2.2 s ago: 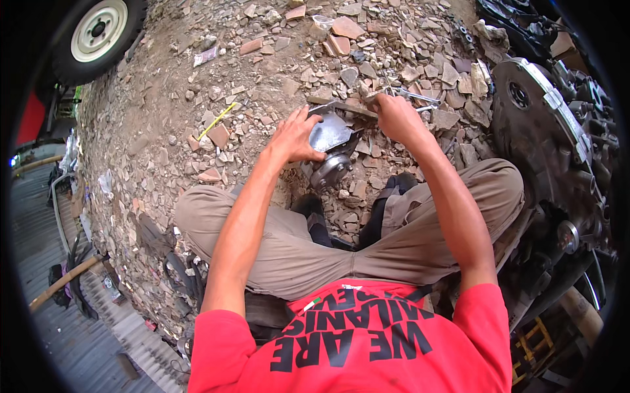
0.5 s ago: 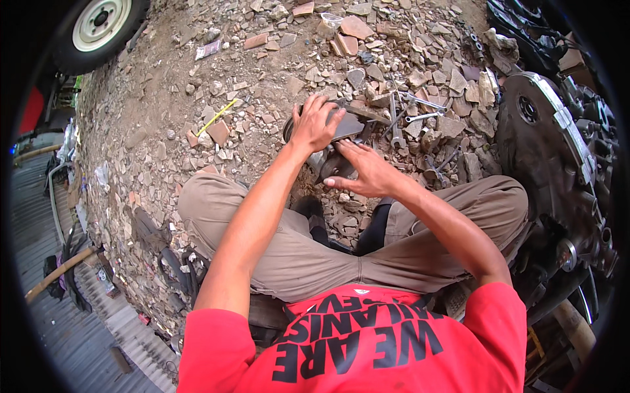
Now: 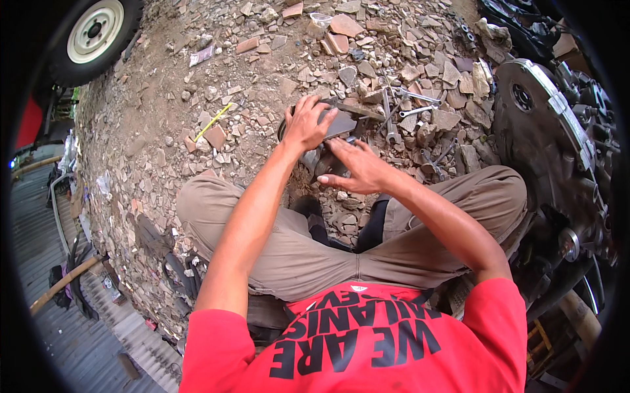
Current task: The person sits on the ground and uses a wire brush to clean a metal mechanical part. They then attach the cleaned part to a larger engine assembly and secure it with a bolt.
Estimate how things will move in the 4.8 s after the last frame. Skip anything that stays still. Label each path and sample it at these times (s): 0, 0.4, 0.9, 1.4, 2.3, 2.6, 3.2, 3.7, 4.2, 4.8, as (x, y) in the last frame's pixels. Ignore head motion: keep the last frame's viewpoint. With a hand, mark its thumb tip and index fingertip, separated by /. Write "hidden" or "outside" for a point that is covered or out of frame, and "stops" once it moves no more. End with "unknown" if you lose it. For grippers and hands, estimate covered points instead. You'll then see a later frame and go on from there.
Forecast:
brown sandpaper disc: hidden hidden hidden hidden (370, 133) (353, 144) (345, 151) (328, 165) (344, 151) (338, 159)
right hand: (327, 182)/(337, 140) (318, 185)/(335, 140) (317, 198)/(339, 144) (315, 197)/(337, 149) (375, 139)/(377, 130) (360, 154)/(362, 143) (348, 167)/(348, 148) (344, 167)/(339, 152) (347, 161)/(343, 149) (344, 171)/(339, 154)

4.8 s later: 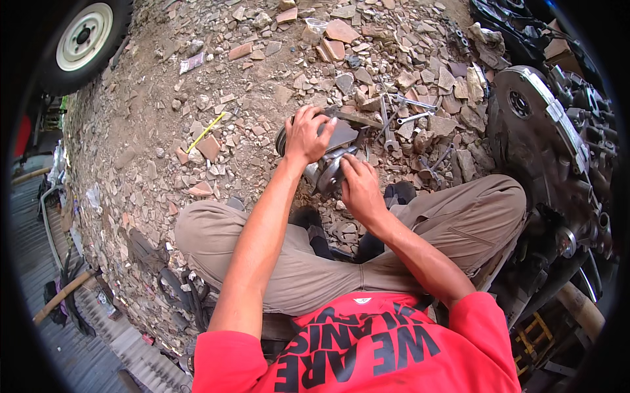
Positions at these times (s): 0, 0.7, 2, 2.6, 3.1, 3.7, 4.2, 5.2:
metal pulley hub assembly with bracket: (330, 150) (330, 152) (329, 148) (332, 151) (330, 152) (335, 151) (328, 153) (324, 164)
brown sandpaper disc: (340, 169) (348, 158) (334, 169) (348, 158) (354, 156) (359, 170) (380, 130) (355, 180)
left hand: (334, 123)/(327, 121) (333, 125)/(327, 121) (331, 125)/(325, 122) (332, 125)/(326, 122) (328, 128)/(324, 124) (328, 127)/(324, 123) (328, 159)/(320, 135) (329, 135)/(307, 121)
right hand: (346, 181)/(340, 164) (358, 164)/(351, 154) (340, 168)/(339, 161) (352, 163)/(351, 157) (356, 157)/(352, 157) (365, 163)/(364, 170) (383, 131)/(381, 126) (357, 188)/(359, 178)

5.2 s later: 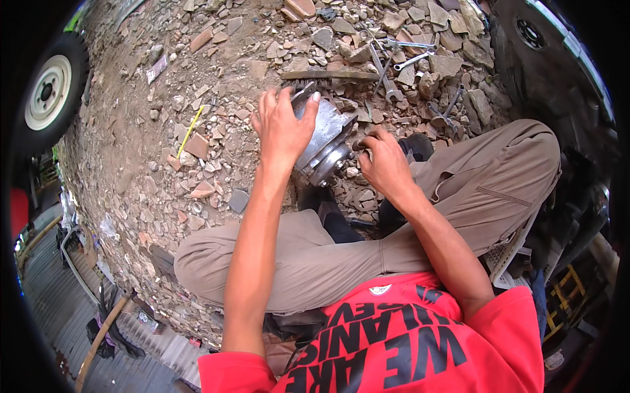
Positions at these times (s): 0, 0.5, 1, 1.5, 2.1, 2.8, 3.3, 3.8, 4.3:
metal pulley hub assembly with bracket: (320, 135) (306, 147) (306, 147) (306, 147) (306, 147) (306, 147) (306, 147) (306, 147) (321, 135)
brown sandpaper disc: (360, 144) (350, 146) (348, 145) (352, 144) (350, 144) (346, 148) (335, 159) (325, 167) (372, 138)
left hand: (317, 101)/(290, 90) (308, 93)/(263, 56) (303, 117)/(266, 93) (313, 161)/(271, 122) (312, 137)/(269, 106) (315, 131)/(278, 102) (315, 131)/(277, 101) (320, 152)/(280, 100) (337, 142)/(294, 86)
right hand: (365, 152)/(365, 141) (352, 167)/(353, 154) (345, 168)/(352, 152) (356, 157)/(354, 143) (349, 165)/(353, 153) (349, 171)/(347, 149) (340, 184)/(342, 152) (341, 174)/(337, 153) (366, 144)/(369, 135)

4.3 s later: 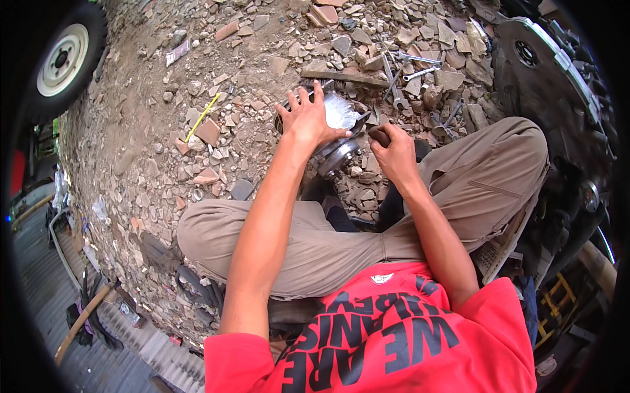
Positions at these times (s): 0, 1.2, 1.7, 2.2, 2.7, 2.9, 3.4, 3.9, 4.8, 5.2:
metal pulley hub assembly with bracket: (335, 128) (328, 139) stops
brown sandpaper disc: (379, 137) (357, 139) (351, 142) (355, 143) (356, 146) (359, 144) (360, 144) (335, 157) (367, 140) (359, 141)
left hand: (346, 138)/(311, 83) (388, 97)/(350, 48) (387, 99)/(352, 64) (385, 105)/(352, 55) (382, 109)/(350, 60) (383, 107)/(351, 60) (378, 109)/(347, 63) (377, 109)/(346, 62) (372, 103)/(344, 58) (364, 103)/(333, 59)
right hand: (373, 141)/(377, 135) (365, 147)/(355, 136) (363, 149)/(351, 140) (364, 149)/(353, 138) (364, 155)/(353, 143) (363, 156)/(352, 143) (365, 157)/(353, 141) (357, 158)/(344, 145) (368, 146)/(368, 135) (363, 150)/(357, 139)

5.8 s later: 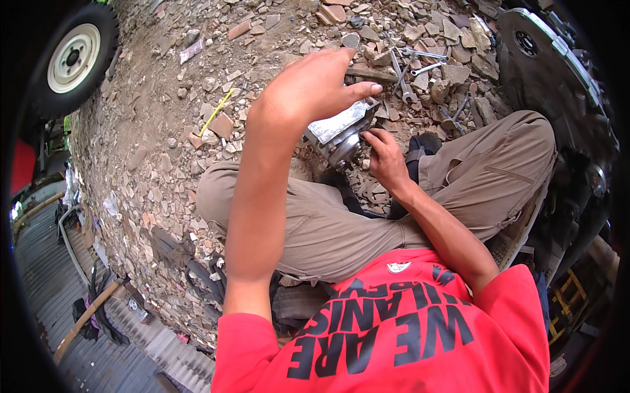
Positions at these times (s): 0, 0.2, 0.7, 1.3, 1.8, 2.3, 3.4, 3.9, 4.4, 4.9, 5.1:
brown sandpaper disc: (364, 138) (355, 144) (339, 156) (344, 151) (341, 152) (369, 137) (346, 147) (362, 135) (355, 137) (349, 147) (348, 148)
left hand: (374, 91)/(348, 53) (374, 93)/(349, 54) (380, 93)/(351, 54) (371, 103)/(343, 73) (335, 142)/(301, 87) (341, 135)/(306, 84) (347, 132)/(307, 85) unknown
right hand: (373, 151)/(361, 136) (369, 155)/(356, 139) (352, 160)/(346, 149) (357, 150)/(354, 140) (356, 146)/(354, 139) (366, 137)/(365, 133) (357, 148)/(354, 139) (363, 142)/(361, 135) stops

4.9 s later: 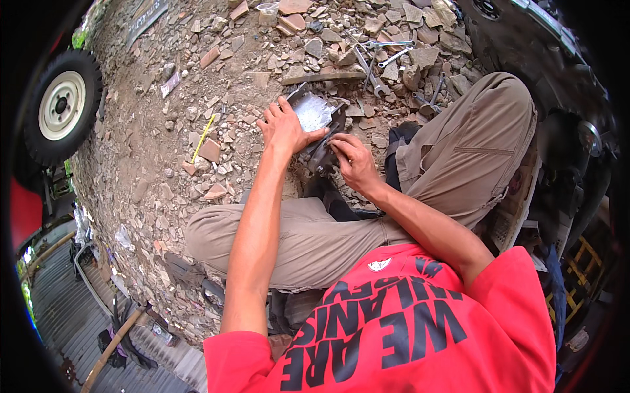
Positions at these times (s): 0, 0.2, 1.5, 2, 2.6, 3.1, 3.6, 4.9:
brown sandpaper disc: (328, 150) (327, 151) hidden hidden hidden hidden (352, 146) (362, 118)
left hand: (326, 133)/(278, 99) (326, 132)/(278, 97) (327, 135)/(283, 97) (325, 139)/(283, 97) (324, 139)/(286, 96) (315, 145)/(287, 96) (323, 130)/(292, 85) (334, 117)/(298, 78)
right hand: (341, 144)/(338, 139) (340, 145)/(337, 138) (340, 163)/(349, 143) (335, 167)/(346, 146) (335, 169)/(349, 143) (336, 168)/(348, 144) (350, 150)/(351, 136) (362, 119)/(365, 114)

